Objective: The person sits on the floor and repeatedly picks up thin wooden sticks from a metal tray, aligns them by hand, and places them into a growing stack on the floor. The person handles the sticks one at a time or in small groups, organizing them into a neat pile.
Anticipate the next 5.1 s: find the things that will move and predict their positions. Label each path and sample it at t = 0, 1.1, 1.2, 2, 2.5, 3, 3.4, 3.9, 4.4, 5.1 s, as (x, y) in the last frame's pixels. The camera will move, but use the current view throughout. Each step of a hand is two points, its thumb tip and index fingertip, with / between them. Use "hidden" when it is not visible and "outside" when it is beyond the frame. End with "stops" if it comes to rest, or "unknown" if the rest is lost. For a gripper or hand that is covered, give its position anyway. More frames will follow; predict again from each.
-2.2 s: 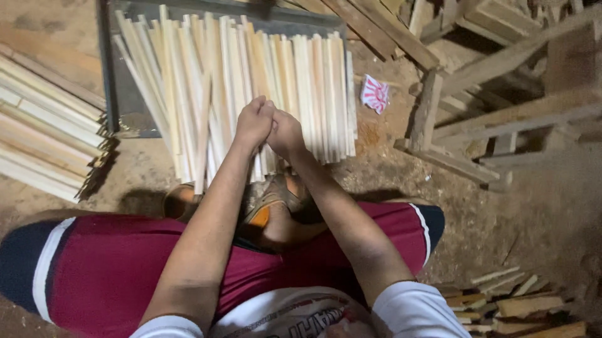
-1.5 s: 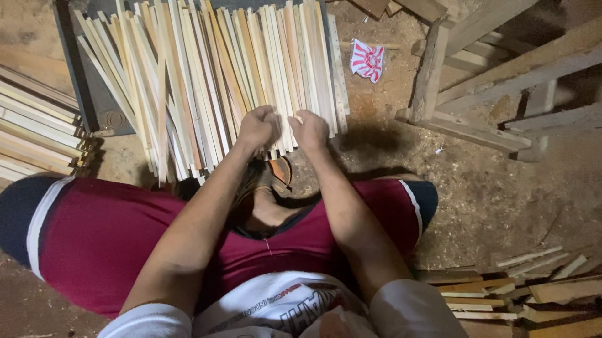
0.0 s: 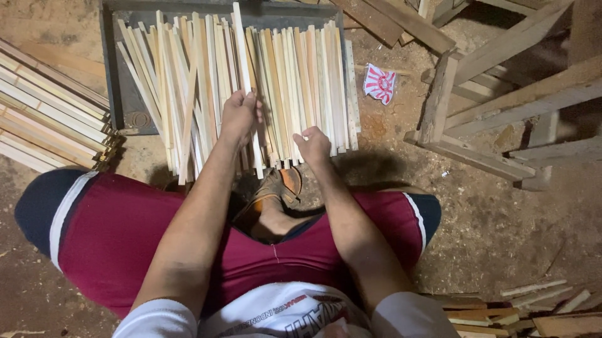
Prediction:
bundle of pale wooden sticks: (248, 91) (252, 92) (248, 92) (244, 88) (241, 79) (243, 88) (245, 90) (245, 92) (249, 87) (241, 78)
left hand: (252, 92)/(260, 97) (258, 93)/(265, 97) (255, 91)/(262, 94) (240, 87)/(256, 83) (239, 84)/(256, 81) (250, 87)/(255, 88) (252, 90)/(257, 90) (253, 91)/(258, 91) (252, 89)/(259, 91) (253, 83)/(256, 86)
right hand: (291, 136)/(301, 135) (266, 139)/(270, 133) (274, 133)/(277, 131) (294, 129)/(296, 128) (266, 143)/(274, 141) (298, 133)/(304, 131) (292, 139)/(296, 136) (294, 145)/(297, 142) (278, 136)/(279, 130) (260, 146)/(265, 126)

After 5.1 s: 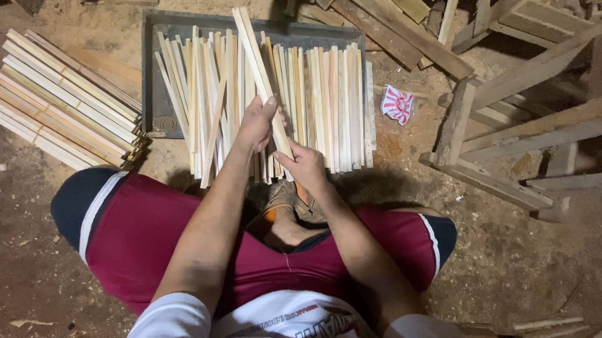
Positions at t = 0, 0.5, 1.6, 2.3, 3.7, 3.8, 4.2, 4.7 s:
bundle of pale wooden sticks: (265, 91) (256, 94) (288, 82) (310, 97) (300, 111) (308, 115) stops
left hand: (276, 97)/(279, 100) (251, 63)/(256, 67) (323, 71)/(309, 71) (219, 85)/(252, 89) (319, 70)/(316, 100) (325, 76)/(318, 106) (320, 80)/(313, 107) (316, 77)/(312, 106)
right hand: (277, 156)/(283, 138) (276, 163)/(280, 158) (268, 124)/(278, 123) (318, 74)/(301, 75) (278, 147)/(285, 140) (310, 132)/(304, 134) (385, 154)/(389, 157) (383, 156)/(378, 158)

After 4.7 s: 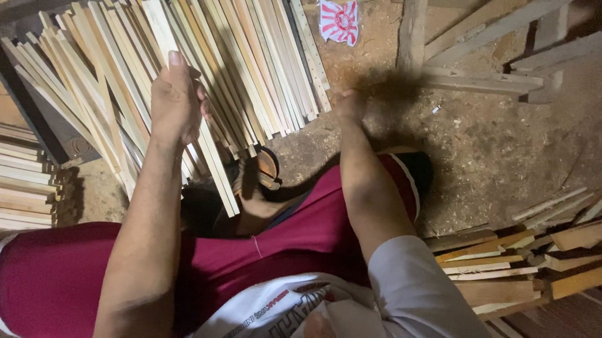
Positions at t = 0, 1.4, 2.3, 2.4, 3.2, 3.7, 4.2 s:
bundle of pale wooden sticks: (193, 105) (152, 161) (130, 159) (126, 161) (163, 156) (136, 138) (113, 142)
thin orange rubber band: hidden (186, 98) (168, 132) (169, 121) (155, 130) (108, 116) hidden
left hand: (177, 56)/(196, 94) (142, 103)/(174, 126) (100, 97)/(122, 119) (112, 104)/(124, 124) (188, 114)/(182, 103) (120, 109)/(96, 105) (38, 95)/(72, 104)
right hand: (339, 96)/(334, 100) (193, 52)/(191, 62) (206, 134)/(210, 150) (212, 93)/(216, 113) (156, 140)/(152, 140) (169, 173)/(171, 155) (155, 181)/(169, 184)

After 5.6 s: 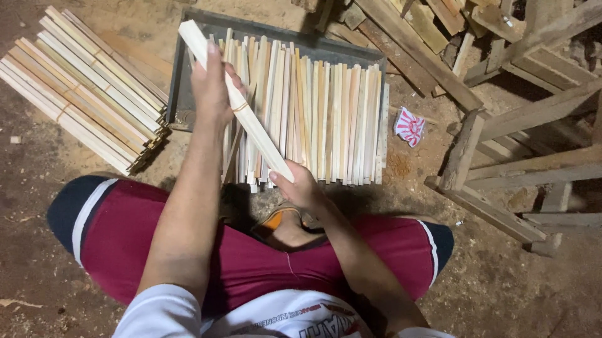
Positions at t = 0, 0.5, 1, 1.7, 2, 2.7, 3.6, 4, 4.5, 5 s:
bundle of pale wooden sticks: (240, 106) (242, 104) (222, 119) (117, 82) (79, 68) (63, 45) (110, 62) (110, 62) hidden hidden
thin orange rubber band: (240, 107) (245, 103) (230, 123) (136, 84) (106, 76) (87, 49) hidden hidden hidden hidden
left hand: (214, 43)/(225, 53) (232, 70)/(242, 79) (168, 47)/(156, 39) (165, 110)/(163, 107) (143, 116)/(139, 114) (122, 112)/(121, 110) (221, 103)/(228, 104) (257, 127)/(248, 122) (258, 122)/(249, 127) (225, 91)/(225, 93)
right hand: (272, 176)/(271, 175) (276, 161)/(271, 168) (268, 170)/(262, 171) (169, 133)/(175, 128) (143, 122)/(149, 117) (122, 111)/(131, 110) (228, 103)/(230, 97) (260, 125)/(263, 126) (258, 133)/(261, 134) (255, 138)/(258, 154)

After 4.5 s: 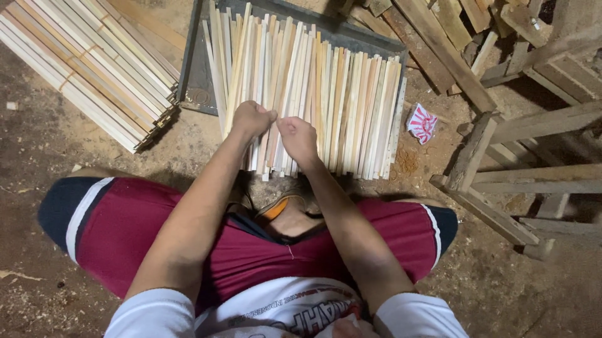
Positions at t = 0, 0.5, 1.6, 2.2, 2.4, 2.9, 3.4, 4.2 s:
left hand: (275, 111)/(265, 116) (248, 77)/(248, 80) (247, 76)/(259, 80) (249, 76)/(258, 82) (237, 72)/(251, 83) (232, 80)/(248, 83) (243, 80)/(254, 82) (243, 77)/(247, 85)
right hand: (275, 123)/(277, 124) (275, 130)/(276, 147) (275, 137)/(274, 132) (271, 137)/(268, 149) (271, 128)/(280, 131) (286, 132)/(287, 131) (262, 139)/(267, 137) (274, 126)/(281, 127)

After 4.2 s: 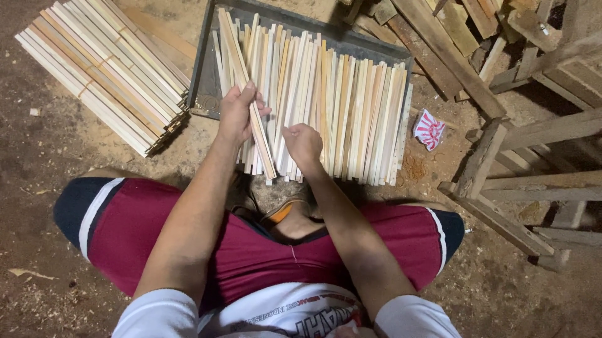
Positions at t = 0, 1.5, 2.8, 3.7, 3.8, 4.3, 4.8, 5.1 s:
bundle of pale and tan wooden sticks: (247, 94) (278, 90) (380, 138) (374, 158) (374, 156) (379, 154) (343, 142) (342, 142)
thin orange rubber band: hidden hidden hidden hidden hidden (408, 139) (371, 126) (412, 108)
left hand: (251, 82)/(254, 89) (284, 74)/(284, 84) (407, 117)/(395, 125) (408, 149)/(396, 155) (407, 146)/(396, 152) (415, 134)/(405, 134) (369, 113)/(366, 123) (367, 136)/(361, 142)
right hand: (280, 130)/(288, 131) (280, 130)/(281, 140) (385, 141)/(380, 139) (404, 175)/(400, 182) (408, 172)/(415, 177) (414, 131)/(411, 129) (401, 112)/(397, 114) (432, 98)/(417, 89)

